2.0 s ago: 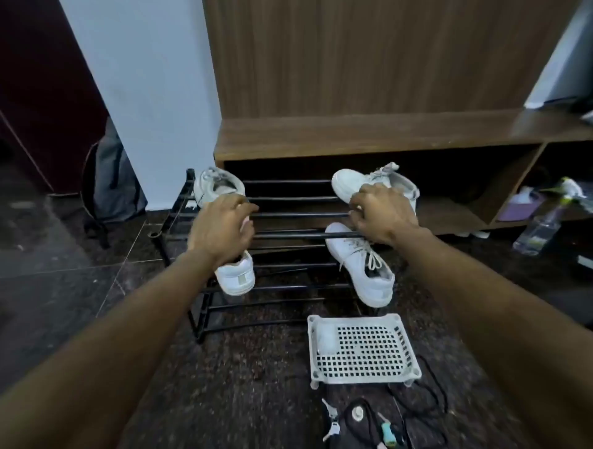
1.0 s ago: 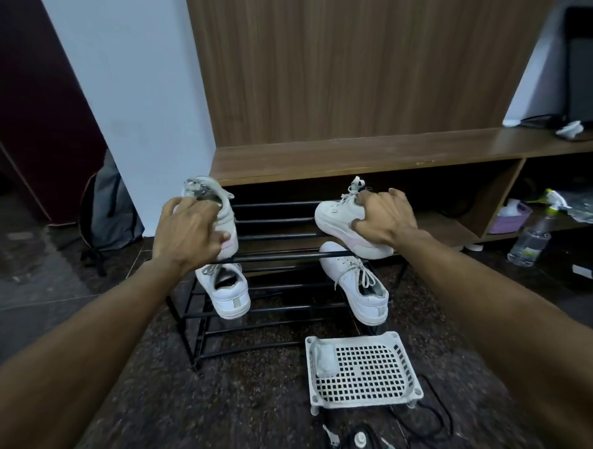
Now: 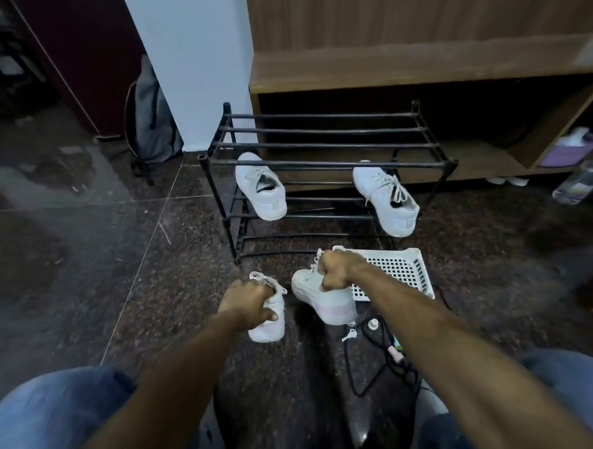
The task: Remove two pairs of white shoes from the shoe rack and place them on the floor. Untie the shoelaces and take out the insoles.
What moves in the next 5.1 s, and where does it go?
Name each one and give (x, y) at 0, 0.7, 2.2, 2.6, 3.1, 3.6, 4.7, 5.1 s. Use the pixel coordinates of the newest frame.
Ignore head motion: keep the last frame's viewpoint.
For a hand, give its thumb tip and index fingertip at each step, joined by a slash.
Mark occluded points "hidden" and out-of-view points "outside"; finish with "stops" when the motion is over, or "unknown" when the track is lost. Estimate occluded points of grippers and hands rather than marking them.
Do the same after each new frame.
off-white sneaker with pink trim: (267, 307) (270, 287) (287, 284) stops
off-white sneaker with pink trim: (323, 294) (304, 281) (318, 290) (318, 290) (318, 290) (318, 290) (312, 277) (314, 278)
white sneaker with dark lining: (260, 186) (260, 186) (264, 176) (263, 183) (254, 252) (211, 323) (217, 302) (217, 302)
white sneaker with dark lining: (385, 199) (385, 199) (382, 196) (385, 198) (322, 245) (252, 307) (251, 295) (251, 295)
pink insole: hidden (272, 306) (288, 302) stops
left hand: (278, 311)/(268, 299) (271, 330)/(274, 324) (278, 206)/(278, 184) (278, 203)/(271, 194) (268, 301)/(264, 296) (227, 333)/(230, 324) (268, 316)/(276, 299) (297, 326)/(294, 302)
right hand: (320, 288)/(323, 275) (299, 302)/(301, 288) (382, 217)/(395, 211) (385, 221)/(394, 213) (306, 251)/(321, 252) (242, 315)/(254, 305) (310, 304)/(312, 295) (319, 318)/(314, 298)

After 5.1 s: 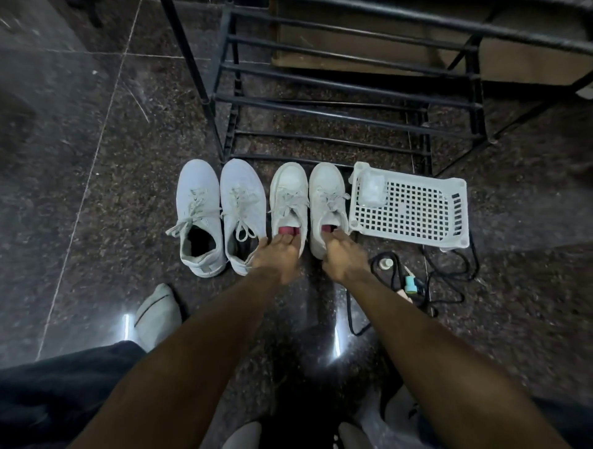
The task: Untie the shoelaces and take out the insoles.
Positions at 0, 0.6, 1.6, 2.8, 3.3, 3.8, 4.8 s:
off-white sneaker with pink trim: (289, 206) (290, 296) (290, 313) (289, 316) (288, 317) (290, 310) (296, 317)
pink insole: (288, 231) hidden (285, 349) (283, 357) (283, 353) (289, 353) (299, 354)
left hand: (299, 263)/(298, 232) (292, 358)/(293, 365) (276, 245)/(279, 247) (279, 326)/(282, 334) (254, 265)/(256, 261) (282, 332)/(273, 312) (288, 313)/(289, 311)
right hand: (329, 259)/(325, 231) (303, 323)/(298, 316) (309, 342)/(304, 328) (337, 250)/(345, 253) (304, 322)/(317, 323) (298, 335)/(309, 331) (318, 332)/(326, 341)

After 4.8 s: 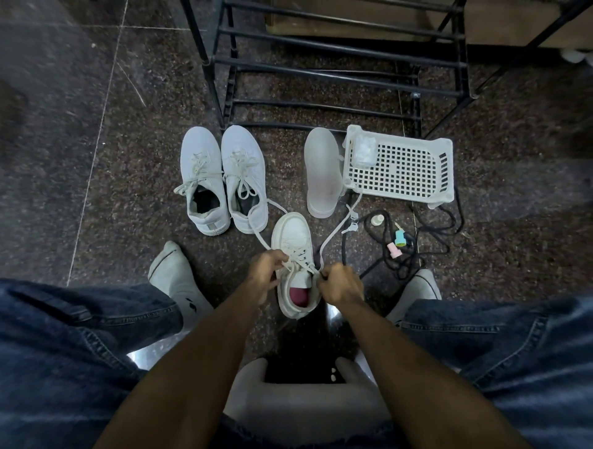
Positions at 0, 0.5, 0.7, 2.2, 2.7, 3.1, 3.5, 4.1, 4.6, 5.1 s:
pink insole: (299, 295) (295, 297) (294, 294) (302, 289) (299, 283) (302, 281) hidden hidden hidden (324, 289)
left hand: (289, 259)/(289, 256) (298, 269)/(295, 264) (304, 257)/(302, 259) (294, 281)/(291, 278) (298, 253)/(291, 255) (302, 255)/(297, 263) (305, 259)/(299, 268) (303, 258)/(299, 266) (304, 262)/(298, 272) (315, 264)/(305, 280)
right hand: (315, 275)/(323, 283) (309, 279)/(314, 277) (303, 279)/(309, 277) (316, 276)/(323, 281) (310, 280)/(318, 280) (309, 296)/(312, 289) (292, 287)/(303, 282) (294, 282)/(306, 275) (303, 277)/(304, 285) (330, 276)/(331, 281)

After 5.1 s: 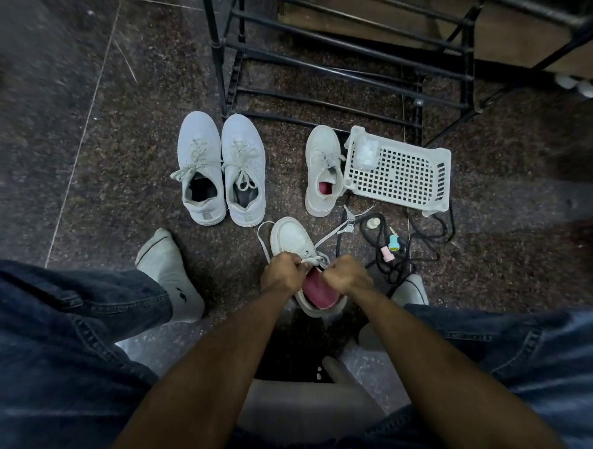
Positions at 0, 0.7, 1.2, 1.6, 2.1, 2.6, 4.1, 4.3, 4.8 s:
off-white sneaker with pink trim: (302, 259) (289, 197) (289, 164) (294, 170) stops
off-white sneaker with pink trim: (323, 171) (323, 171) (323, 171) (323, 171) (323, 171) (323, 208) (323, 249) (321, 243) (328, 247)
pink insole: (319, 288) (312, 243) (311, 229) (312, 292) (285, 275) stops
left hand: (311, 262)/(300, 277) (286, 194)/(287, 197) (284, 212)/(293, 208) (281, 213)/(289, 206) (275, 212)/(285, 203) (282, 232)/(295, 219) (319, 229)/(322, 225) (321, 261)/(322, 251) (321, 262)/(322, 232)
right hand: (325, 275)/(326, 280) (332, 256)/(333, 253) (330, 249)/(328, 248) (334, 298)/(332, 306) (336, 216)/(336, 199) (317, 242)/(323, 243) (336, 255)/(340, 256) (335, 260)/(328, 251) (343, 266)/(334, 264)

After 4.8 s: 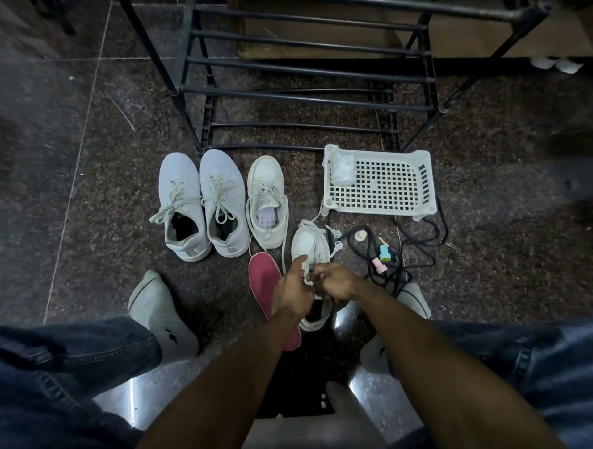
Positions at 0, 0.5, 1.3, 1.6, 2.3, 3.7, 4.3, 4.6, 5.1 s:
left hand: (307, 286)/(304, 254) (332, 286)/(321, 253) (290, 208)/(286, 196) (282, 234)/(291, 231) (290, 227)/(300, 237) (282, 225)/(289, 226) (263, 191)/(251, 177) (328, 234)/(327, 226) (274, 212)/(261, 207)
right hand: (329, 287)/(318, 287) (338, 284)/(332, 289) (370, 225)/(365, 237) (348, 231)/(348, 226) (302, 219)/(299, 218) (330, 242)/(330, 235) (354, 208)/(347, 194) (326, 187)/(313, 179) (356, 233)/(355, 233)

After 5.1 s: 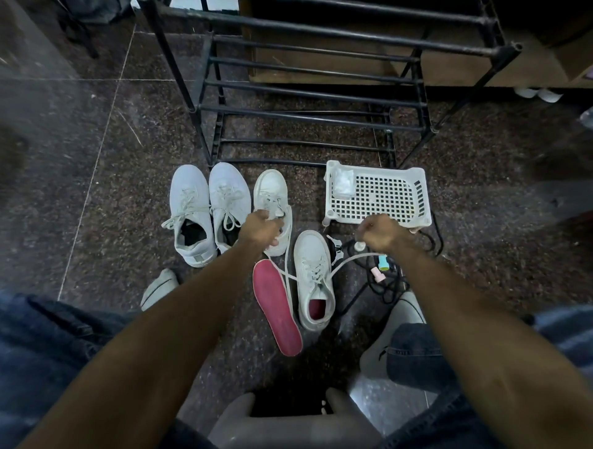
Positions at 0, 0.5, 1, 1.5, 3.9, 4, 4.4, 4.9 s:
off-white sneaker with pink trim: (314, 280) (314, 271) (315, 275) (315, 269) (311, 267) (312, 270) stops
left hand: (280, 219)/(267, 215) (316, 288)/(310, 277) (297, 289)/(291, 278) (310, 292)/(308, 273) (310, 283)/(307, 283) (310, 284)/(306, 283) (312, 283)/(309, 284) (315, 284)/(311, 285)
right hand: (356, 240)/(355, 240) (324, 289)/(330, 285) (341, 284)/(346, 276) (333, 285)/(336, 282) unknown

